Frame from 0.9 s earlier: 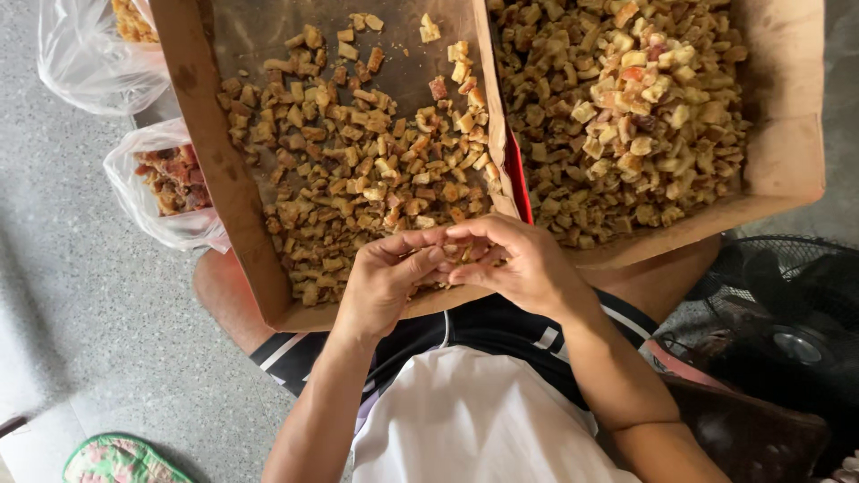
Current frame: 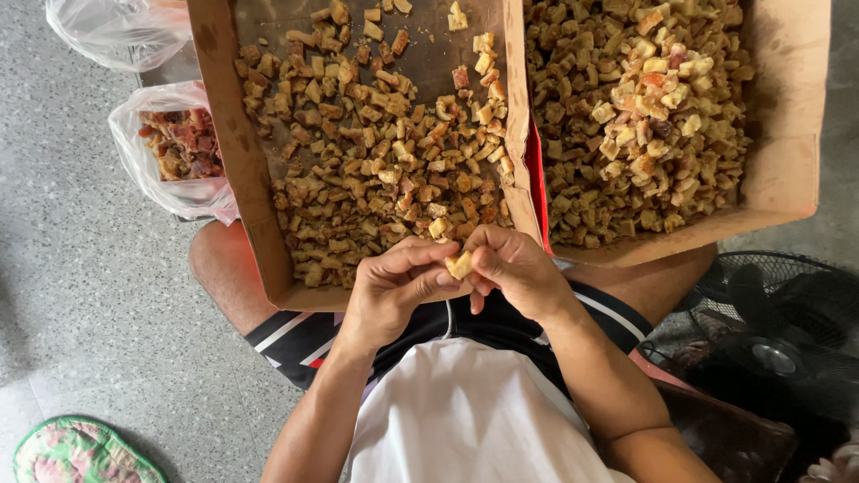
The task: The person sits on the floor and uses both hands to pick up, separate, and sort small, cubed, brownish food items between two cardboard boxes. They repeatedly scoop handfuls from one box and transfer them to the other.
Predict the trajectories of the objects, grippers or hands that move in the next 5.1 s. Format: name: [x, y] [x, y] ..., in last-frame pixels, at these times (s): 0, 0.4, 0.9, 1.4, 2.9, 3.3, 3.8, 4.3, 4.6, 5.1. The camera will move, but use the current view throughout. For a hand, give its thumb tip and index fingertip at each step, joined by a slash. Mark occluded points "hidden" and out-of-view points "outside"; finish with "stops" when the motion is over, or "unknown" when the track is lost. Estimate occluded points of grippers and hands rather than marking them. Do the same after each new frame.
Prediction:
golden-brown food cube: [459, 264] [450, 258] [445, 260] [478, 240] [509, 210] [466, 230] [482, 235] [477, 236] hidden hidden
left hand: [445, 276]/[452, 249] [431, 261]/[439, 256] [441, 274]/[443, 255] [423, 260]/[438, 238] [416, 253]/[420, 236] [445, 252]/[434, 225] [419, 262]/[422, 234] [428, 258]/[429, 237] [389, 234]/[378, 203] [419, 188]/[405, 162]
right hand: [487, 249]/[469, 266] [466, 274]/[453, 244] [458, 270]/[451, 247] [495, 234]/[467, 226] [560, 170]/[496, 171] [497, 210]/[448, 193] [489, 240]/[462, 206] [473, 244]/[450, 218] [562, 185]/[564, 173] [428, 276]/[455, 183]

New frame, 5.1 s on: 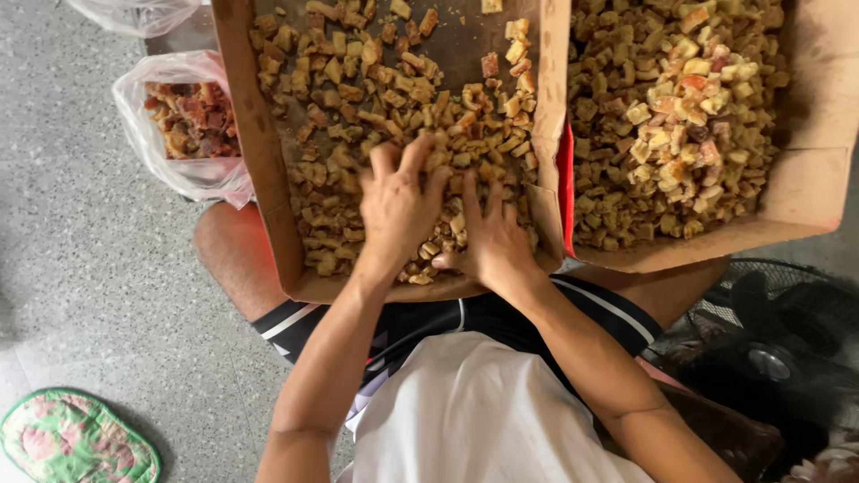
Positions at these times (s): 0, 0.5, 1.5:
handful of brown food cubes: [463, 201] [431, 162] [486, 212]
handful of brown food cubes: [403, 150] [403, 154] [403, 231]
left hand: [437, 175]/[424, 148] [389, 153]/[402, 145] [367, 205]/[407, 189]
right hand: [439, 267]/[474, 173] [422, 191]/[424, 152] [514, 179]/[475, 161]

